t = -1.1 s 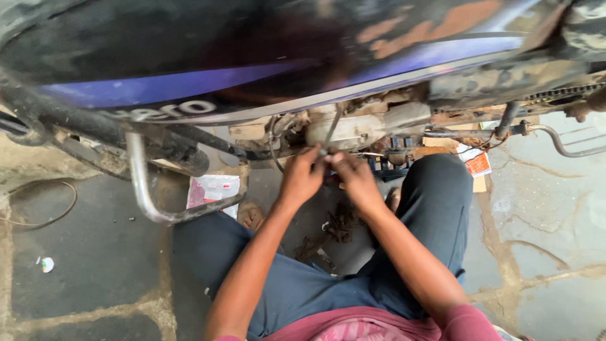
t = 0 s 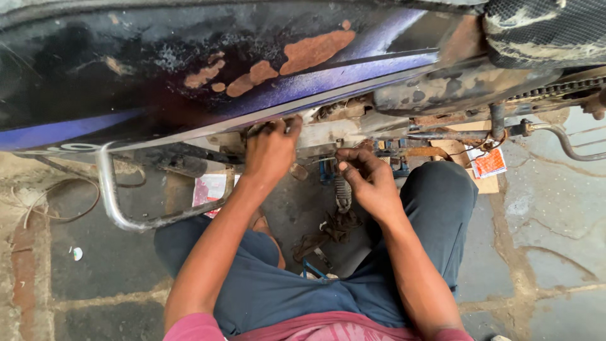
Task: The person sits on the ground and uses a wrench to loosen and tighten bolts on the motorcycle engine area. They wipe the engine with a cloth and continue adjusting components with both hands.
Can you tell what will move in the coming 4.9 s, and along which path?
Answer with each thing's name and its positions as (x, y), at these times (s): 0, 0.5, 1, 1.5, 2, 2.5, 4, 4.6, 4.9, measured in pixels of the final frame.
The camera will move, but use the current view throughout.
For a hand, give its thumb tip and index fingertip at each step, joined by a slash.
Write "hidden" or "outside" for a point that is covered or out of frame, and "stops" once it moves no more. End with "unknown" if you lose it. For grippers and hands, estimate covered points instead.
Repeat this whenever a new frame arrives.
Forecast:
small steel wrench: (301, 117) hidden hidden hidden hidden (313, 122) (315, 103) (317, 105) (316, 113)
left hand: (283, 138)/(293, 116) (291, 142)/(294, 121) (299, 147)/(297, 138) (303, 141)/(299, 137) (298, 146)/(301, 140) (320, 152)/(317, 116) (311, 130)/(316, 134) (313, 125)/(316, 126) (312, 129)/(317, 129)

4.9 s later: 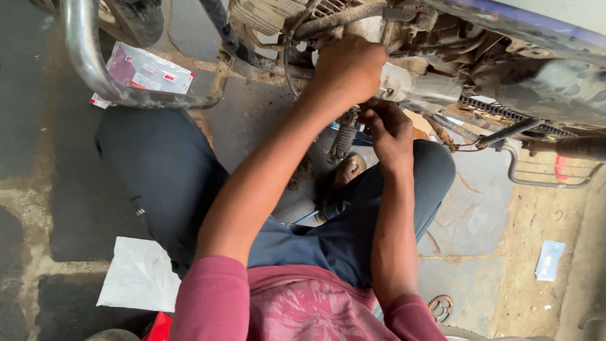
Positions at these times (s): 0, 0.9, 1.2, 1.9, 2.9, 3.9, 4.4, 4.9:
small steel wrench: (393, 53) (390, 82) (390, 47) (382, 66) (388, 60) (381, 55) (369, 102) (331, 141)
left hand: (370, 67)/(370, 69) (349, 107)/(359, 89) (294, 30)/(306, 18) (270, 6)/outside (266, 17)/(276, 4) (267, 21)/(277, 13) (279, 26)/(284, 19) (303, 69)/(296, 58)
right hand: (368, 113)/(367, 105) (389, 112)/(392, 89) (395, 83)/(392, 80) (379, 92)/(378, 81) (380, 77)/(385, 54) (379, 81)/(377, 62) (379, 118)/(371, 99) (358, 161)/(342, 144)

